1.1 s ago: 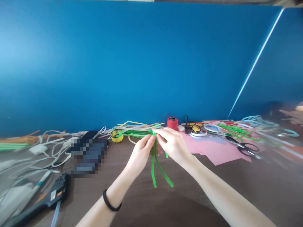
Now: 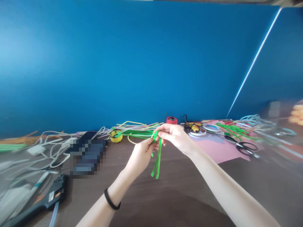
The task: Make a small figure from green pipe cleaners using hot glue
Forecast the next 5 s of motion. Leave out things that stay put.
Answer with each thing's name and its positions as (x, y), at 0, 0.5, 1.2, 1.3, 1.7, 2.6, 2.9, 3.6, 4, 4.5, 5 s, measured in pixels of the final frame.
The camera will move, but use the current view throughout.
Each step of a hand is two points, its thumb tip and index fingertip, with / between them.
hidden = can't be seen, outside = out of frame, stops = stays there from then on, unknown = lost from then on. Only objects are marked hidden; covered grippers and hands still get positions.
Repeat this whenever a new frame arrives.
folded green pipe cleaner bundle: (159, 151) (157, 155) (159, 153) (158, 154) (154, 156) (155, 154) (157, 157) (156, 156) stops
left hand: (155, 144)/(160, 147) (158, 144)/(162, 151) (160, 146)/(163, 150) (159, 146)/(162, 150) (157, 146)/(159, 155) (158, 144)/(159, 151) (162, 148)/(161, 155) (163, 145)/(164, 147) (158, 141)/(162, 143) (159, 143)/(163, 146) (158, 142)/(161, 146)
right hand: (157, 134)/(154, 133) (157, 135)/(154, 135) (156, 134)/(154, 133) (157, 133)/(154, 132) (152, 138)/(154, 141) (153, 138)/(154, 140) (158, 144)/(155, 144) (155, 142)/(158, 144) (158, 140)/(151, 137) (156, 140)/(154, 141) (156, 139)/(150, 139)

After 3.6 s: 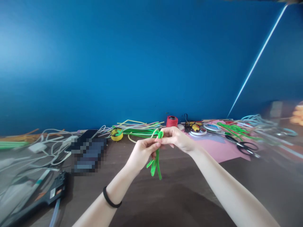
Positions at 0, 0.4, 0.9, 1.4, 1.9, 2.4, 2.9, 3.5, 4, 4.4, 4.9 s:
folded green pipe cleaner bundle: (157, 154) (155, 153) (157, 154) (155, 153) (156, 150) (158, 149) (159, 146) (158, 146) (159, 151) (158, 154) (160, 152)
left hand: (164, 144)/(164, 146) (158, 140)/(162, 142) (159, 142)/(163, 145) (158, 141)/(161, 145) (159, 140)/(163, 144) (159, 141)/(161, 149) (160, 141)/(161, 148) (152, 132)/(150, 140) (158, 136)/(154, 142) (158, 136)/(152, 142) (154, 139)/(153, 143)
right hand: (156, 141)/(158, 142) (158, 138)/(151, 135) (156, 138)/(155, 139) (156, 137)/(151, 138) (157, 132)/(155, 131) (160, 132)/(158, 132) (161, 132)/(158, 133) (160, 134)/(157, 134) (158, 134)/(158, 135) (158, 135)/(160, 136) (158, 136)/(158, 140)

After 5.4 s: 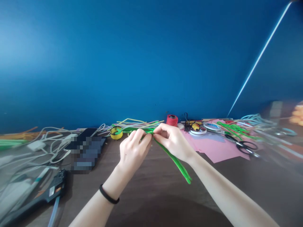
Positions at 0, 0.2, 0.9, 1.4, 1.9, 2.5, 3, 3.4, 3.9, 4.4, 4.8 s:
folded green pipe cleaner bundle: (163, 148) (162, 147) (154, 146) (138, 161) (138, 161) (139, 159) (148, 157) (147, 155) (146, 153) (147, 155) (146, 152)
left hand: (149, 137)/(149, 141) (149, 138)/(150, 141) (153, 133)/(156, 135) (156, 143)/(151, 151) (158, 142)/(152, 152) (157, 142)/(153, 153) (157, 146)/(165, 153) (157, 146)/(157, 155) (156, 141)/(159, 149) (154, 147)/(158, 153) (154, 142)/(154, 148)
right hand: (154, 136)/(155, 138) (152, 135)/(155, 136) (151, 133)/(153, 134) (154, 138)/(153, 140) (154, 137)/(160, 145) (155, 137)/(163, 144) (160, 133)/(169, 141) (160, 133)/(170, 140) (157, 131)/(162, 145) (153, 136)/(156, 141) (160, 123)/(159, 136)

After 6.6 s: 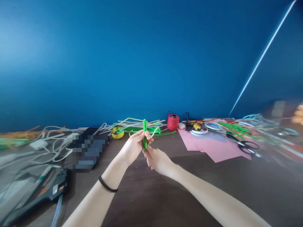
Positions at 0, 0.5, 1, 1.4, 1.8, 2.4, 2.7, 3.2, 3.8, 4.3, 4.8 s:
folded green pipe cleaner bundle: (145, 140) (145, 140) (143, 140) (132, 140) (130, 137) (138, 155) (138, 152) (138, 150) (136, 147) (133, 139) (139, 138)
single green pipe cleaner: (165, 134) (165, 134) (165, 134) (165, 134) (162, 132) (170, 136) (172, 130) (171, 104) (170, 115) (166, 136) (163, 133)
curved pale yellow pipe cleaner: (151, 137) (151, 137) (151, 137) (151, 137) (151, 137) (154, 144) (148, 131) (151, 123) (148, 123) (152, 121) (152, 121)
left hand: (147, 133)/(147, 136) (148, 132)/(149, 136) (146, 133)/(146, 135) (136, 130)/(135, 132) (130, 128)/(132, 129) (145, 143)/(146, 148) (146, 142)/(148, 143) (143, 141)/(147, 143) (141, 138)/(141, 141) (135, 129)/(135, 133) (142, 127)/(143, 132)
right hand: (145, 152)/(143, 155) (144, 152)/(143, 155) (144, 151)/(142, 157) (155, 137)/(153, 139) (153, 136)/(153, 137) (177, 138)/(166, 136) (164, 127)/(156, 124) (175, 106)/(170, 103) (174, 117)/(169, 116) (168, 138)/(162, 137) (151, 129)/(146, 130)

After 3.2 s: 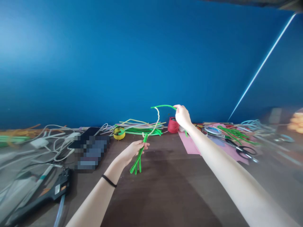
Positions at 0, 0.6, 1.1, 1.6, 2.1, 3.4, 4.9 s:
folded green pipe cleaner bundle: (141, 152) (140, 149) (137, 141) (144, 140) (146, 143) (149, 144) (146, 148)
single green pipe cleaner: (174, 108) (174, 119) (170, 139) (170, 137) (168, 137) (163, 133) hidden
curved pale yellow pipe cleaner: (155, 126) (154, 127) (162, 123) stops
left hand: (146, 143)/(150, 145) (145, 140)/(144, 143) (139, 131)/(140, 135) (148, 130)/(148, 135) (151, 133)/(150, 140) (154, 132)/(152, 142) (152, 133)/(148, 137)
right hand: (178, 109)/(173, 106) (177, 121)/(172, 119) (170, 140)/(165, 140) (156, 132)/(151, 132) (152, 134)/(155, 137) (154, 137)/(155, 135) (154, 137)/(157, 135)

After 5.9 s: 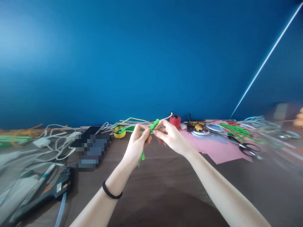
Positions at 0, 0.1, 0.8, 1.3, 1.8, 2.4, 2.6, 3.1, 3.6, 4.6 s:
folded green pipe cleaner bundle: (147, 139) (151, 130) (149, 133) (146, 144) (147, 147) (147, 144) (149, 138) (150, 136) (148, 145) (148, 147)
left hand: (151, 128)/(148, 132) (150, 128)/(148, 132) (149, 129)/(147, 136) (150, 129)/(147, 135) (151, 133)/(150, 137) (152, 131)/(152, 136) (153, 130)/(151, 135) (154, 132)/(152, 133) stops

